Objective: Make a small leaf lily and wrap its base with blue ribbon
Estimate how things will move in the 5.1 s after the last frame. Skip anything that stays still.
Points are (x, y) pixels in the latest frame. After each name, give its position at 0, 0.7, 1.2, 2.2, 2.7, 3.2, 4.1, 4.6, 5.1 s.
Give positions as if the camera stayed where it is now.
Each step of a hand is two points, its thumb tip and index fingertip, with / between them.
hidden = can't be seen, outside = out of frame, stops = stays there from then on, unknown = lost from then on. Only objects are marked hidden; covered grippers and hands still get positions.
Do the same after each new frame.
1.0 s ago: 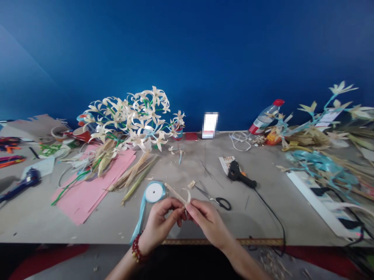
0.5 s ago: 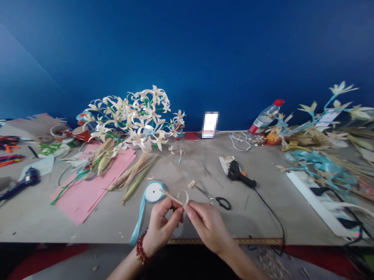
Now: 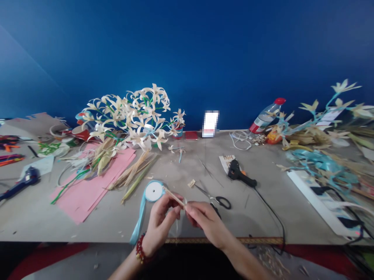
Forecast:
pale corn husk strip: (182, 205) (179, 216) (181, 212) (180, 212) (179, 221) (175, 222) (178, 227) (179, 214) (188, 197)
thin wooden stick: (186, 207) (185, 209) (180, 213) (179, 221) (181, 216) (180, 218) (182, 221) (192, 234) (201, 206)
left hand: (179, 206)/(183, 201) (179, 205)/(185, 205) (178, 207)/(183, 206) (176, 206)/(181, 206) (178, 213)/(184, 212) (177, 210)/(181, 214) (179, 217)/(184, 217) (175, 206)/(180, 208) (178, 208)/(180, 199)
right hand: (186, 203)/(194, 222) (185, 209)/(196, 226) (184, 217)/(187, 227) (184, 221)/(188, 232) (180, 214)/(187, 233) (185, 217)/(192, 224) (182, 221)/(190, 239) (195, 241)/(201, 242) (187, 209)/(191, 216)

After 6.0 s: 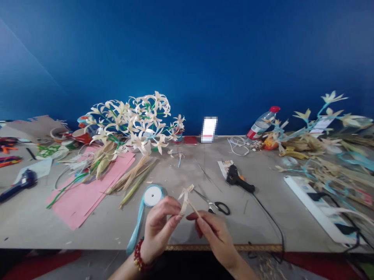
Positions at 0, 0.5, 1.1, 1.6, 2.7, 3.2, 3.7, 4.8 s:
pale corn husk strip: (186, 197) (178, 193) (195, 204) (193, 215) (185, 218) (185, 212) (184, 205) (192, 205)
thin wooden stick: (199, 215) (192, 217) (191, 218) (192, 226) (229, 129) (225, 132) (220, 135) (201, 208)
left hand: (179, 215)/(181, 219) (176, 214)/(179, 217) (187, 221)/(191, 223) (189, 228)/(193, 232) (177, 224)/(176, 228) unknown
right hand: (197, 216)/(187, 218) (191, 218)/(184, 221) (191, 221)/(186, 230) (192, 224)/(194, 247) (221, 125)/(223, 123) unknown

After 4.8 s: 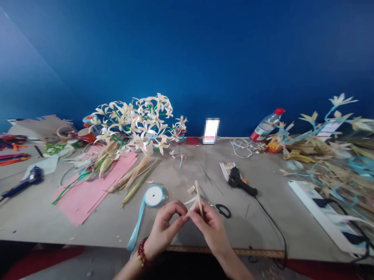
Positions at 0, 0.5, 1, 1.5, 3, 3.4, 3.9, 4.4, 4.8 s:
pale corn husk strip: (192, 206) (191, 197) (191, 213) (191, 202) (184, 227) (186, 226) (174, 197) (177, 201) (169, 193)
thin wooden stick: (202, 210) (198, 216) (191, 220) (190, 222) (196, 226) (208, 229) (289, 224) (241, 148) (227, 125)
left hand: (186, 215)/(185, 221) (186, 212)/(185, 218) (187, 220)/(188, 224) (187, 221)/(188, 225) (182, 226)/(183, 231) (177, 223)/(178, 229) (163, 208)/(163, 212) (168, 209)/(169, 212) (162, 202)/(162, 206)
right hand: (191, 209)/(193, 217) (198, 218)/(197, 233) (189, 218)/(195, 240) (189, 219)/(197, 243) (198, 223)/(207, 249) (209, 225)/(221, 250) (281, 219)/(288, 250) unknown

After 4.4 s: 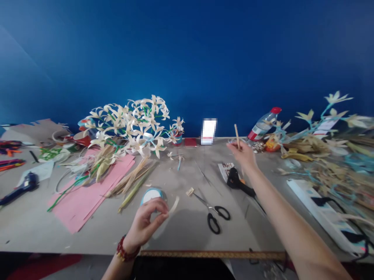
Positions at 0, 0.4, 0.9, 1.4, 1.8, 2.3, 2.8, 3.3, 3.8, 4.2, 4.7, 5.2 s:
pale corn husk strip: (174, 205) (167, 197) (164, 195) (190, 213) (195, 218) (195, 202) (187, 207) (176, 195) (175, 199) (176, 198) stops
thin wooden stick: (238, 148) (224, 125) (226, 124) (216, 191) (209, 221) (205, 219) (211, 195) (220, 192) stops
black-handled scissors: (210, 208) (210, 208) (210, 208) (210, 208) (210, 208) (210, 208) (210, 208) (210, 208) (210, 208) (213, 211) (198, 223) (197, 223)
left hand: (166, 214)/(166, 217) (159, 207)/(159, 211) (157, 205)/(157, 209) (183, 219)/(183, 223) (188, 226)/(188, 230) (185, 238)/(188, 222) (186, 219)/(183, 224) (181, 207)/(179, 208) (180, 207)/(178, 208) (180, 201)/(178, 204) stops

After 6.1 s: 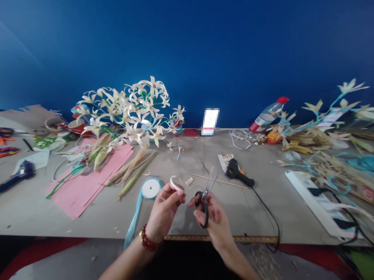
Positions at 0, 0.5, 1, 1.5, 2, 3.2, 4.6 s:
pale corn husk strip: (174, 184) (176, 190) (185, 200) (182, 190) (180, 190) (182, 192) (186, 199)
black-handled scissors: (205, 195) (201, 191) (199, 185) (187, 207) (186, 205) (188, 205) (204, 204)
left hand: (183, 191)/(180, 193) (180, 194)/(177, 189) (183, 201)/(183, 203) (180, 190)/(179, 192) (179, 190)/(178, 192) (181, 191)/(179, 195) (186, 198)/(187, 198)
right hand: (193, 209)/(196, 201) (188, 199)/(195, 196) (187, 198)/(194, 193) (185, 221)/(188, 218) (182, 216)/(187, 217) (188, 218)/(191, 218) (213, 213)/(213, 205)

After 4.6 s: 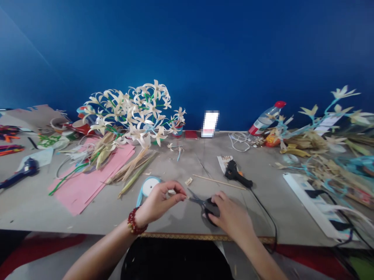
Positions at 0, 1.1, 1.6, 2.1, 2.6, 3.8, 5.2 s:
pale corn husk strip: (186, 196) (177, 189) (177, 198) (176, 195) (179, 191) (179, 184) (173, 191)
black-handled scissors: (203, 204) (202, 207) (200, 206) (188, 229) (187, 214) (188, 209) (197, 189)
left hand: (185, 196)/(187, 195) (184, 204)/(185, 210) (177, 207)/(179, 215) (176, 206)/(176, 214) (180, 200)/(180, 209) (181, 194)/(181, 203) (178, 193)/(177, 197)
right hand: (212, 212)/(212, 205) (189, 209)/(188, 211) (207, 214)/(207, 213) (188, 244)/(190, 239) (188, 227)/(190, 226) (189, 220)/(191, 223) (187, 201)/(191, 199)

